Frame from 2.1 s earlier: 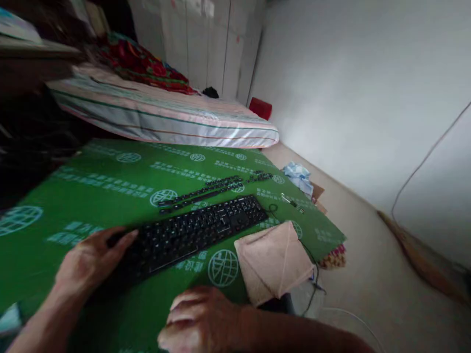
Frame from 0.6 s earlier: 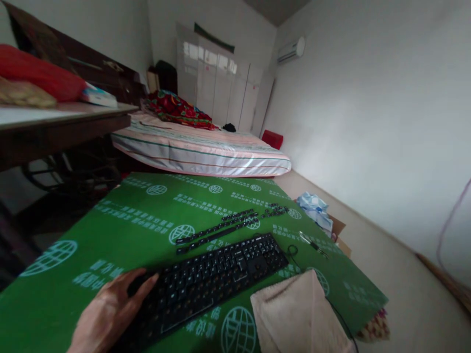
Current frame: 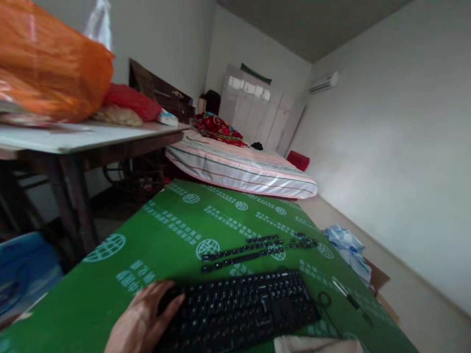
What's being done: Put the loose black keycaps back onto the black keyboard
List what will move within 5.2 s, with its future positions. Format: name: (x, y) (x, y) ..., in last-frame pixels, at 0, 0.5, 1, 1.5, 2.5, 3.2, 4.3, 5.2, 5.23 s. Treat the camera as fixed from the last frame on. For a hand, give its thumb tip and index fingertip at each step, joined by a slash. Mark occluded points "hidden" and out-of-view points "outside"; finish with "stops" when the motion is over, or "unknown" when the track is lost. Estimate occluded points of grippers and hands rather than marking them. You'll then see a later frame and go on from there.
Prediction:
small black keycap: (249, 240) (249, 240) (249, 240) (249, 240) (251, 241) (248, 237) (220, 327) stops
left hand: (178, 294)/(175, 287) (185, 298)/(179, 289) (186, 297)/(179, 289) (186, 296)/(177, 289) (185, 300)/(178, 289) (186, 299)/(181, 291) (191, 306)/(188, 289) (219, 325)/(212, 296) (219, 325)/(212, 296)

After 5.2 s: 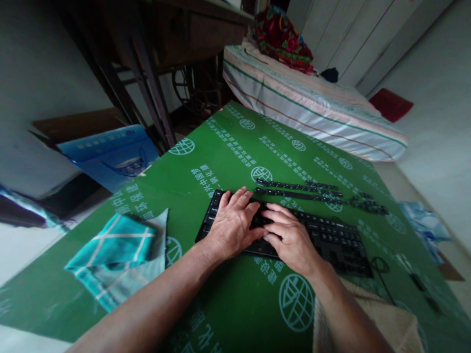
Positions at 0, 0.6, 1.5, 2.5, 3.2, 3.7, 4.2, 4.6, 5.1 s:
small black keycap: (308, 182) (308, 182) (308, 182) (308, 182) (308, 182) (305, 179) (304, 178) (305, 174) (275, 229)
left hand: (264, 229)/(259, 207) (263, 229)/(259, 205) (264, 231)/(259, 204) (262, 221)/(256, 199) (262, 223)/(254, 198) (261, 223)/(254, 199) (261, 223)/(255, 199) (263, 222)/(255, 200) (266, 224)/(258, 202)
right hand: (265, 231)/(259, 234) (267, 233)/(259, 232) (278, 242)/(274, 227) (284, 233)/(276, 224) (313, 180)/(308, 180) (306, 182)/(302, 180) (304, 182)/(302, 182) (304, 179)/(302, 179) (279, 231)/(276, 230)

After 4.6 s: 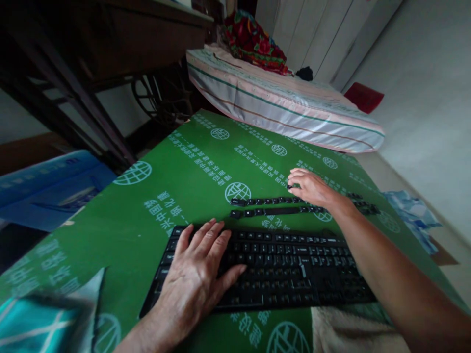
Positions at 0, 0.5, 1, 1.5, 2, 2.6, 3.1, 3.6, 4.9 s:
small black keycap: (289, 186) (258, 271) (256, 276) (254, 281) (256, 277) (256, 281) hidden hidden hidden
left hand: (241, 264)/(230, 234) (245, 266)/(234, 235) (243, 265)/(234, 237) (244, 269)/(238, 243) (247, 300)/(257, 283) (247, 299)/(254, 289) (222, 255)/(227, 245) (218, 250)/(218, 241) (216, 256)/(213, 239)
right hand: (289, 192)/(287, 193) (261, 274)/(258, 271) (260, 276)/(258, 279) (258, 279)/(257, 282) (260, 289)/(254, 283) (259, 292)/(251, 278) (267, 290)/(258, 279) (261, 291)/(255, 279) (268, 281)/(256, 273)

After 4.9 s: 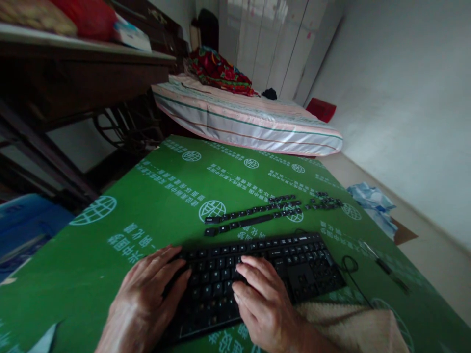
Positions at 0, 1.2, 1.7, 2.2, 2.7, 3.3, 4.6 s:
small black keycap: (272, 200) (271, 201) (271, 201) (269, 198) (265, 212) (243, 288) hidden
right hand: (245, 295)/(233, 290) (272, 200)/(270, 203) (272, 202)/(269, 202) (270, 201)/(268, 202) (266, 216)/(265, 216) (248, 287)/(246, 290) (242, 311)/(239, 290)

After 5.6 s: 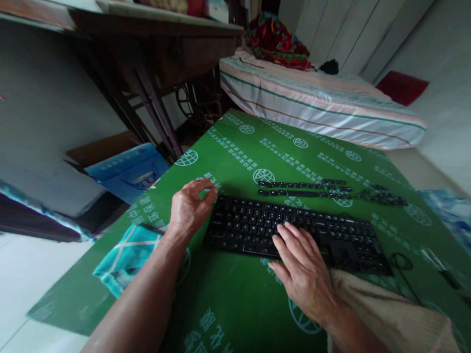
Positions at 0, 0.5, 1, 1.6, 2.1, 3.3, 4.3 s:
right hand: (274, 258)/(272, 238) (254, 260)/(259, 235) (242, 255)/(250, 231) (226, 252)/(236, 229) (212, 252)/(222, 225) (245, 251)/(254, 227) (283, 247)/(286, 228)

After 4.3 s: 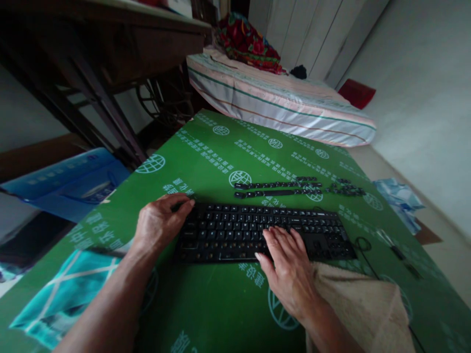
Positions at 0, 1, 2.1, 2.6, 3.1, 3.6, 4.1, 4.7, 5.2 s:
right hand: (261, 252)/(263, 232) (285, 240)/(276, 220) (270, 235)/(261, 216) (275, 235)/(268, 214) (271, 235)/(263, 214) (274, 233)/(266, 212) (274, 232)/(267, 212) (263, 236)/(250, 217) (269, 233)/(260, 215)

